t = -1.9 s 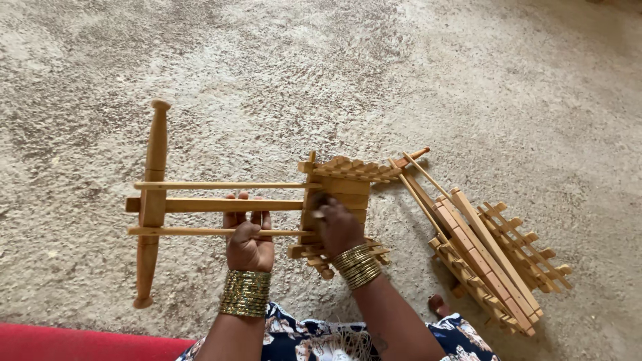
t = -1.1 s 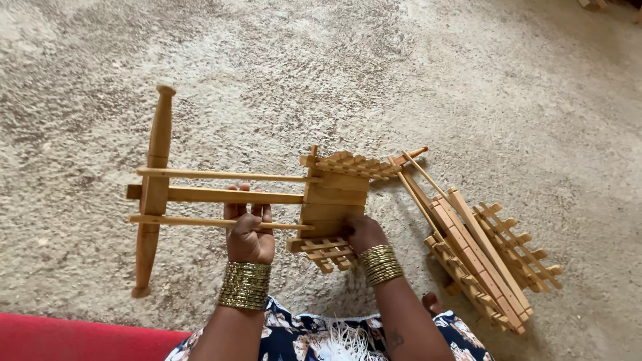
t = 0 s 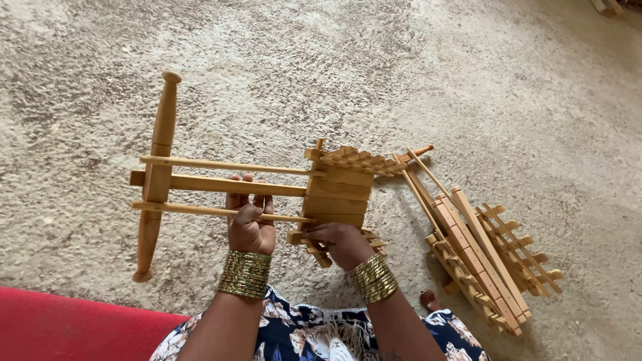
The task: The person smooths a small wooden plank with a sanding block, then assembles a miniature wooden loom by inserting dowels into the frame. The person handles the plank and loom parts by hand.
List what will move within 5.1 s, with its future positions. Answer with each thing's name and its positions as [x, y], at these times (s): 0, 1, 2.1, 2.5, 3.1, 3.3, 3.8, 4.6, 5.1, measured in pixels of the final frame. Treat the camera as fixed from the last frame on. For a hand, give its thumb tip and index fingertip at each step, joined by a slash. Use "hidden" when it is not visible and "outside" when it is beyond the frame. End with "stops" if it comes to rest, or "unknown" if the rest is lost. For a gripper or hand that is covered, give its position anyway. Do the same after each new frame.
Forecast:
miniature wooden cart-like frame with lattice sides: [289, 191] [275, 187] [286, 188] [282, 188] [280, 185] [282, 185] [297, 187] [294, 188] [303, 186]
small brown sanding pad: [310, 230] [327, 239] [342, 235] [347, 234] [360, 233] [328, 233] [348, 233] [311, 229] [334, 195]
left hand: [259, 210]/[236, 178] [246, 202]/[218, 172] [260, 205]/[230, 173] [255, 203]/[226, 170] [252, 193]/[226, 166] [255, 193]/[226, 164] [259, 208]/[239, 169] [260, 209]/[239, 172] [270, 209]/[252, 169]
right hand: [320, 240]/[309, 234] [328, 241]/[319, 238] [349, 238]/[344, 237] [348, 241]/[339, 238] [356, 235]/[348, 231] [336, 239]/[322, 235] [344, 232]/[336, 233] [315, 232]/[309, 227] [338, 206]/[334, 193]

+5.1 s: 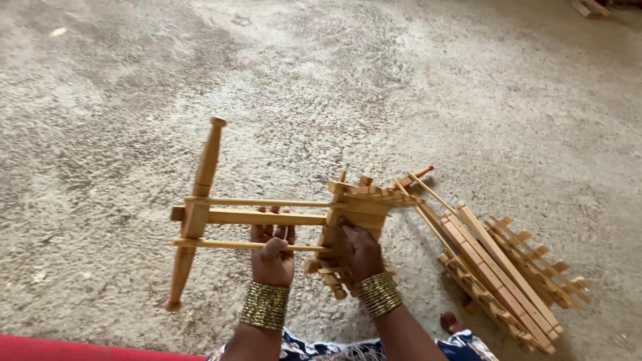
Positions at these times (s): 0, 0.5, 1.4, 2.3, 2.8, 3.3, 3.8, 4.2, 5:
small brown sanding pad: [343, 225] [313, 217] [279, 214] [303, 192] [283, 193] [269, 200] [349, 207] [367, 220] [366, 264]
left hand: [283, 244]/[264, 208] [293, 243]/[276, 207] [288, 236]/[282, 204] [289, 241]/[265, 209] [289, 240]/[268, 208] [285, 239]/[267, 211] [287, 246]/[261, 210] stops
right hand: [348, 234]/[344, 222] [312, 227]/[309, 221] [286, 221]/[276, 216] [307, 201]/[299, 192] [292, 206]/[278, 198] [282, 221]/[271, 207] [352, 214]/[346, 196] [369, 223]/[363, 217] [364, 273]/[354, 265]

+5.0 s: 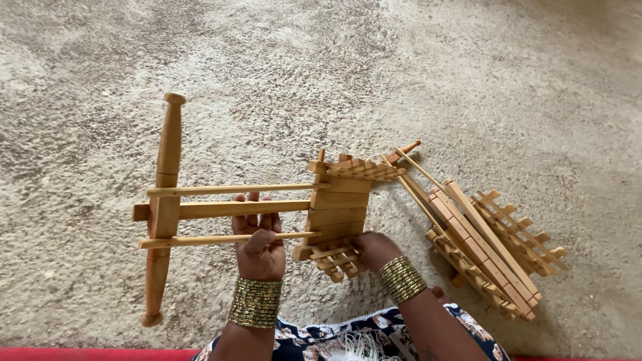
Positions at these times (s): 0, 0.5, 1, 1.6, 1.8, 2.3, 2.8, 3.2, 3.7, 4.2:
small brown sanding pad: [354, 244] [360, 238] [332, 245] [339, 255] [368, 246] [366, 245] [369, 223] [306, 214] [276, 191] [308, 201]
left hand: [271, 233]/[241, 197] [267, 232]/[237, 198] [261, 232]/[229, 198] [263, 236]/[237, 202] [264, 232]/[238, 202] [274, 228]/[241, 200] [292, 226]/[258, 196] [279, 217]/[258, 193] [294, 221]/[269, 192] [290, 220]/[260, 191]
right hand: [352, 253]/[341, 245] [358, 240]/[353, 240] [344, 255]/[331, 246] [341, 257]/[329, 257] [368, 253]/[359, 249] [376, 255]/[358, 246] [384, 224]/[366, 223] [313, 239]/[299, 224] [280, 232]/[271, 206] [310, 231]/[303, 201]

